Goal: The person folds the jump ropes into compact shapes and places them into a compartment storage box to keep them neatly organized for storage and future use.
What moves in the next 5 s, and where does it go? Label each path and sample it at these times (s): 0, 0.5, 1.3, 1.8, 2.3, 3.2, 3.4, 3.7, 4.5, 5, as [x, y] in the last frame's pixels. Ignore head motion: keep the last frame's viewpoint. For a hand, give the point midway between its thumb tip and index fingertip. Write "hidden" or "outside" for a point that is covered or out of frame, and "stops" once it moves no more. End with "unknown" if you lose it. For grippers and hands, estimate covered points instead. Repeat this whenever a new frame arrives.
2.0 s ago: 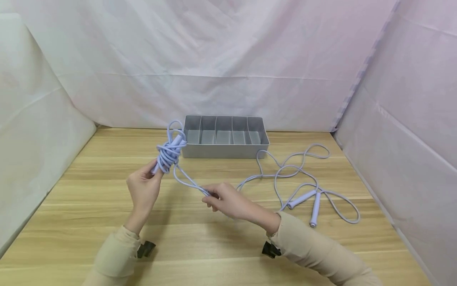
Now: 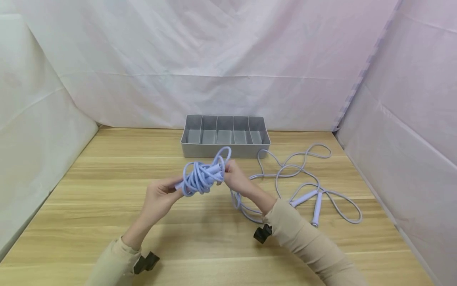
lavender jump rope: [201, 177] [192, 166] [184, 165] [196, 176] [198, 180] [196, 176] [194, 175] [196, 176] [196, 182] [185, 167]
left hand: [190, 185] [179, 175] [173, 175] [185, 184] [187, 188] [185, 186] [183, 185] [181, 186] [186, 192] [178, 182]
right hand: [211, 175] [204, 177] [207, 183] [209, 177] [209, 179] [215, 165] [215, 164] [214, 169] [213, 173] [203, 188]

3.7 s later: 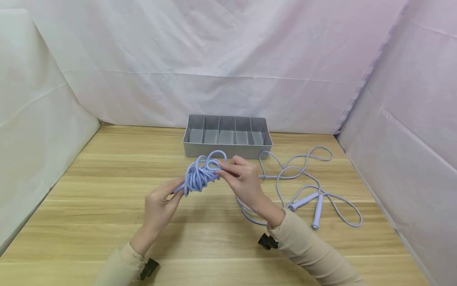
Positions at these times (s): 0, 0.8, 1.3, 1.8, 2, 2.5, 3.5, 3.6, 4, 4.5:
lavender jump rope: [199, 176] [198, 182] [188, 166] [200, 181] [203, 183] [207, 190] [206, 181] stops
left hand: [183, 185] [188, 191] [181, 181] [191, 188] [192, 191] [191, 196] [187, 186] stops
right hand: [217, 169] [216, 173] [206, 188] [204, 181] [211, 173] [217, 170] [220, 176] [220, 175] [219, 173] [216, 176]

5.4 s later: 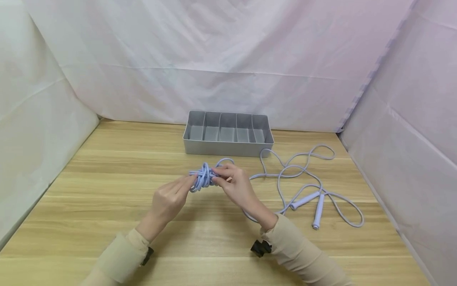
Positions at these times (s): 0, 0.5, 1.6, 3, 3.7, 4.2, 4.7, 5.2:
lavender jump rope: [204, 176] [206, 178] [201, 180] [199, 153] [214, 151] [216, 150] [220, 146] [225, 141]
left hand: [192, 180] [195, 180] [196, 185] [188, 165] [206, 164] [211, 165] [214, 162] [220, 155]
right hand: [212, 175] [212, 176] [202, 180] [197, 162] [218, 153] [221, 153] [224, 148] [229, 143]

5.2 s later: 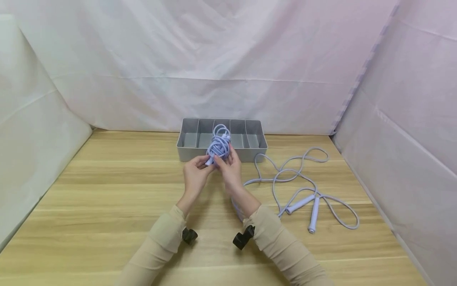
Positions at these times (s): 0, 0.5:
lavender jump rope: [218, 146] [221, 133]
left hand: [213, 161] [218, 147]
right hand: [222, 149] [224, 135]

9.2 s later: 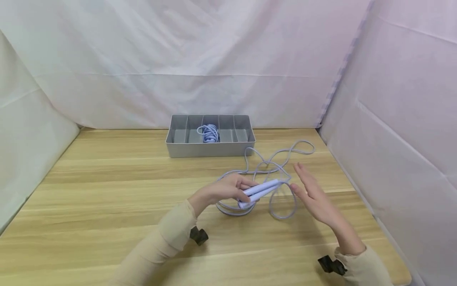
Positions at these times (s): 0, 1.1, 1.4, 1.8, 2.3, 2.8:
lavender jump rope: [264, 187] [229, 184] [227, 184] [226, 184] [218, 182] [214, 169]
left hand: [256, 196] [205, 203] [202, 208] [200, 213] [186, 212] [174, 181]
right hand: [294, 175] [238, 162] [234, 161] [229, 159] [230, 167] [224, 158]

